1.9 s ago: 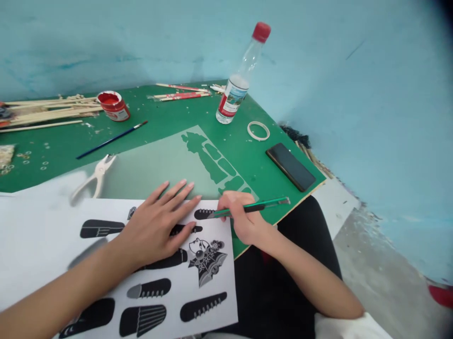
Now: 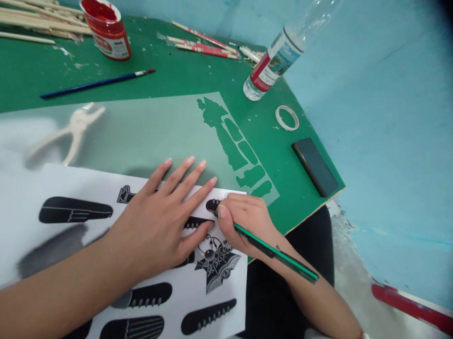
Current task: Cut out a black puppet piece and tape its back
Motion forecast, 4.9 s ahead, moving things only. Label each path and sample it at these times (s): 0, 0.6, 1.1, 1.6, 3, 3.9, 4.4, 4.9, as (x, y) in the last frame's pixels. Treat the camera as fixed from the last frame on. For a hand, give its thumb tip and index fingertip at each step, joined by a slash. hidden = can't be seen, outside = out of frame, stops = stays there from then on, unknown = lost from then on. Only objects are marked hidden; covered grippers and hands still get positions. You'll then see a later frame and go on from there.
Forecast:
green craft knife: (265, 247) (264, 246) (264, 247) (263, 249) (264, 245) (268, 234) (267, 233) (267, 228)
right hand: (220, 207)/(229, 231) (219, 206)/(229, 231) (219, 209)/(224, 227) (220, 211)/(222, 228) (221, 210)/(229, 227) (220, 211)/(229, 220) (220, 212)/(228, 220) (219, 211)/(234, 218)

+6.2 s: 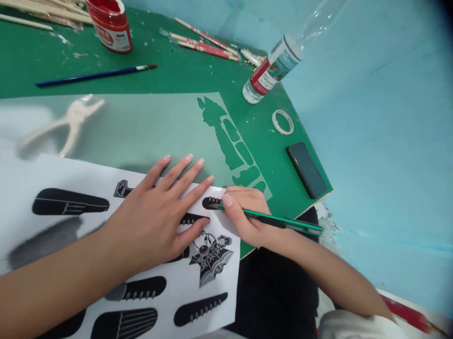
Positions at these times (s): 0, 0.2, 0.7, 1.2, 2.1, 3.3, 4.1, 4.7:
green craft knife: (268, 218) (275, 227) (272, 238) (275, 191) (271, 183) (261, 198) (262, 208) (260, 211)
paper sheet printed with black puppet pieces: (137, 261) (137, 265) (142, 272) (192, 278) (194, 263) (210, 256) (209, 244) (209, 247)
left hand: (209, 221)/(214, 181) (208, 220)/(214, 180) (201, 217)/(207, 180) (203, 215)/(206, 182) (199, 209)/(204, 170) (212, 248)/(221, 221) (203, 251)/(214, 220) (204, 251)/(215, 219)
right hand: (224, 198)/(239, 222) (234, 203)/(247, 231) (229, 209)/(233, 240) (237, 172)/(248, 195) (240, 161)/(235, 192) (219, 184)/(237, 200) (215, 189)/(224, 207) (213, 190)/(221, 207)

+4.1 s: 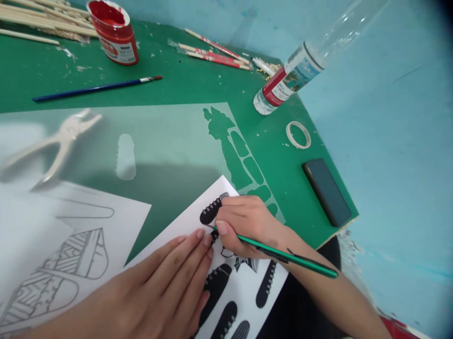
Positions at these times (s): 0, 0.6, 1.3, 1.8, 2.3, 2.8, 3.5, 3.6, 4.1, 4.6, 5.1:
green craft knife: (273, 251) (271, 255) (268, 250) (267, 249) (266, 247) (266, 246) (267, 240) (268, 240) (279, 235) (294, 255) (293, 207)
paper sheet printed with black puppet pieces: (205, 290) (205, 294) (205, 294) (206, 292) (203, 295) (203, 296) (204, 297) (205, 297) (203, 300) outside (246, 302)
left hand: (199, 296)/(214, 258) (200, 297)/(215, 257) (200, 301)/(212, 264) (201, 294)/(211, 261) (200, 297)/(212, 258) (201, 296)/(213, 256) (200, 297)/(213, 258) (199, 297)/(213, 257) (202, 298)/(214, 259) (207, 309)/(223, 271) (204, 291)/(193, 269)
right hand: (216, 221)/(226, 240) (213, 220)/(223, 240) (212, 220)/(223, 233) (212, 224)/(222, 234) (212, 224)/(226, 232) (213, 224)/(229, 233) (213, 229)/(229, 227) (214, 230)/(230, 227) (237, 224)/(245, 237) (258, 221)/(251, 259) (257, 177)/(249, 221)

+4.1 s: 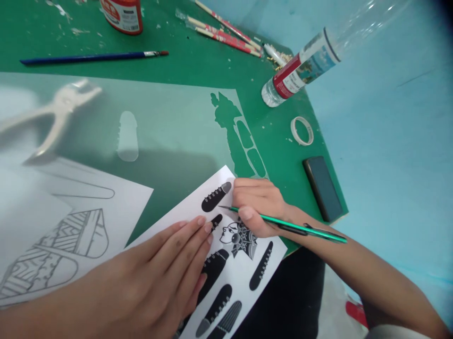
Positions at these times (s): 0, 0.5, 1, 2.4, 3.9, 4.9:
green craft knife: (282, 224) (293, 244) (301, 197) (245, 288) (240, 290) (239, 288)
paper sheet printed with black puppet pieces: (203, 281) (193, 324) (246, 283) (231, 234) stops
left hand: (202, 279)/(215, 244) (207, 289)/(224, 256) (206, 273)/(195, 252) (204, 242)/(203, 179) stops
right hand: (242, 212)/(247, 225) (262, 210)/(250, 245) (270, 164)/(253, 210) (207, 234)/(209, 260) (206, 234)/(205, 260) (207, 234)/(205, 262)

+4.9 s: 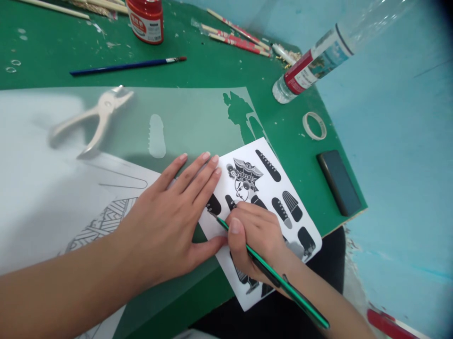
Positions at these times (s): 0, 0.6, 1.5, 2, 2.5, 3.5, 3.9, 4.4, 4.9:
green craft knife: (268, 269) (272, 261) (270, 257) (270, 257) (272, 246) (274, 244) (272, 249) (274, 245) (273, 244)
paper sheet printed with black puppet pieces: (255, 223) (255, 226) (255, 229) (255, 229) (255, 229) (253, 234) (253, 235) (249, 242) hidden
right hand: (232, 221)/(232, 247) (233, 220)/(235, 245) (234, 221)/(237, 243) (237, 221)/(239, 245) (235, 218)/(241, 235) stops

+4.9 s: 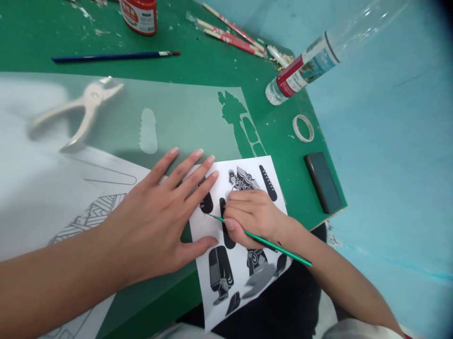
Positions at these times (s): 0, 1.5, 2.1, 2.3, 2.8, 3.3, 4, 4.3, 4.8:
green craft knife: (259, 239) (261, 240) (262, 239) (261, 243) (264, 240) (262, 238) (261, 249) (263, 241) (265, 238)
paper sheet printed with black puppet pieces: hidden (231, 247) (232, 247) (230, 248) (220, 258) (218, 257) (206, 266) stops

